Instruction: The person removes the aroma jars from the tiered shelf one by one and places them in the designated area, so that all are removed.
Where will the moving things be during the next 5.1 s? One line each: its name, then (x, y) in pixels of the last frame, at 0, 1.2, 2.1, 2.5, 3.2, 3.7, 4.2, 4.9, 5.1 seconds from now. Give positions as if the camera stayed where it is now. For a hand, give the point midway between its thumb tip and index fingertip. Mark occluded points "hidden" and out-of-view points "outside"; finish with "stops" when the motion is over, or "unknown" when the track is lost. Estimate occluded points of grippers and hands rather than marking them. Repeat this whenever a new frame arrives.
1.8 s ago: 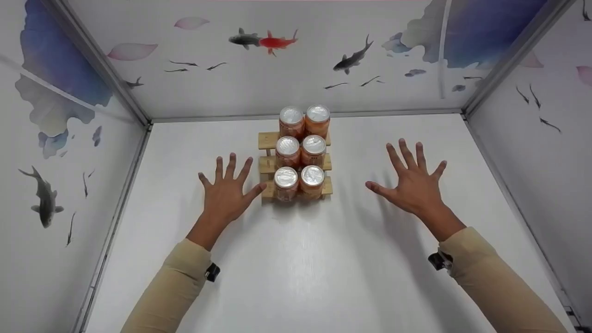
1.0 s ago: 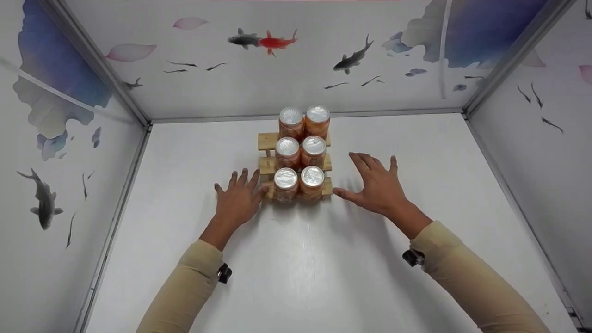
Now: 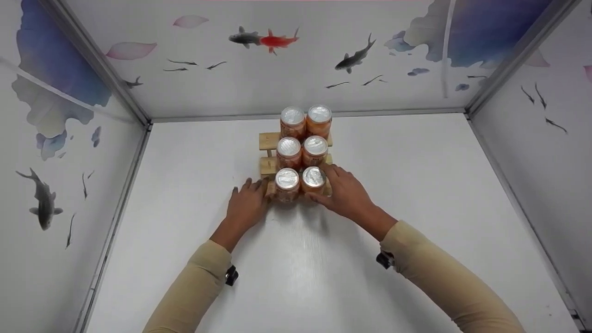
orange aroma jar with silver lid: (314, 182) (329, 180) (361, 169) (362, 166) stops
right hand: (318, 181) (331, 180) (366, 166) (367, 162) (368, 162) (370, 160) (370, 159) (359, 155) (347, 160)

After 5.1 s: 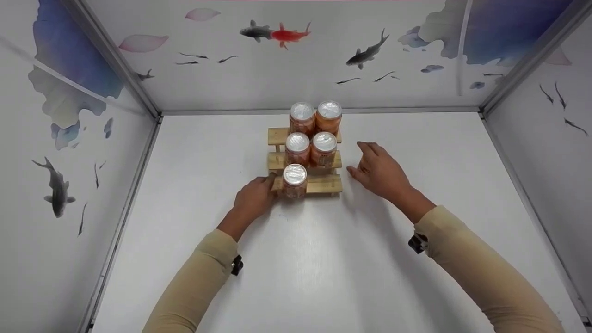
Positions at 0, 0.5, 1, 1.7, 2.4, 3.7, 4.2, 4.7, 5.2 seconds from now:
orange aroma jar with silver lid: (294, 180) (294, 180) (294, 180) (295, 180) (296, 179) (343, 178) (360, 176) (375, 178) (387, 177)
right hand: (356, 157) (333, 169) (312, 178) (300, 178) (300, 179) (346, 179) (363, 175) (378, 177) (390, 174)

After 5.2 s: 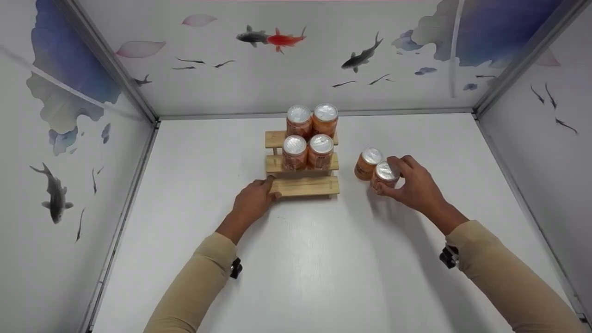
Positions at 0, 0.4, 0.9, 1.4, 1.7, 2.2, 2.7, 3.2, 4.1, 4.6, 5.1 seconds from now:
orange aroma jar with silver lid: (384, 178) (390, 172) (392, 165) (392, 162) stops
right hand: (386, 175) (393, 172) (396, 162) (396, 159) (396, 158) (389, 150) (359, 149) (337, 154) (325, 150) (324, 149) (334, 151)

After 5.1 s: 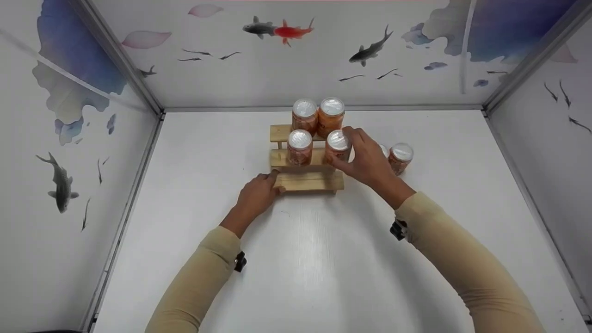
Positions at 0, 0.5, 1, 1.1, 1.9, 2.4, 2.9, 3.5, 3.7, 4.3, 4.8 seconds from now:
orange aroma jar with silver lid: (337, 147) (351, 154) (362, 160) (363, 160) (373, 168) (375, 173) (376, 175) (376, 178) (376, 178) (374, 174) (377, 163)
right hand: (340, 146) (354, 152) (366, 159) (367, 159) (378, 167) (379, 172) (380, 176) (380, 177) (380, 178) (380, 178) (378, 171)

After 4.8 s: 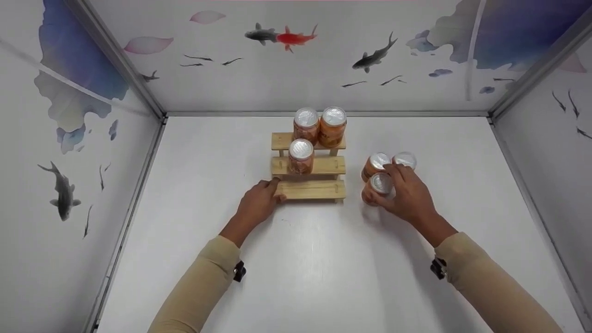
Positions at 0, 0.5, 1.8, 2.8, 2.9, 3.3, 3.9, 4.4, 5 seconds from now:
orange aroma jar with silver lid: (301, 156) (301, 156) (301, 155) (331, 161) (334, 161) (348, 163) (369, 166) (386, 170) (406, 170)
right hand: (380, 181) (343, 167) (306, 155) (333, 161) (337, 162) (352, 162) (375, 165) (393, 167) (413, 169)

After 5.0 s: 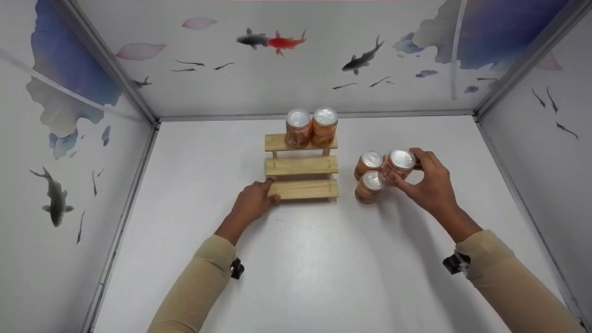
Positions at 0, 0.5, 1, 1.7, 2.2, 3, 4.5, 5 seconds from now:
orange aroma jar with silver lid: (397, 166) (407, 169) (402, 179) (396, 185) (395, 185) (392, 190) (392, 190) hidden
right hand: (403, 165) (411, 167) (407, 178) (399, 184) (400, 184) (400, 178) (342, 134) (333, 124)

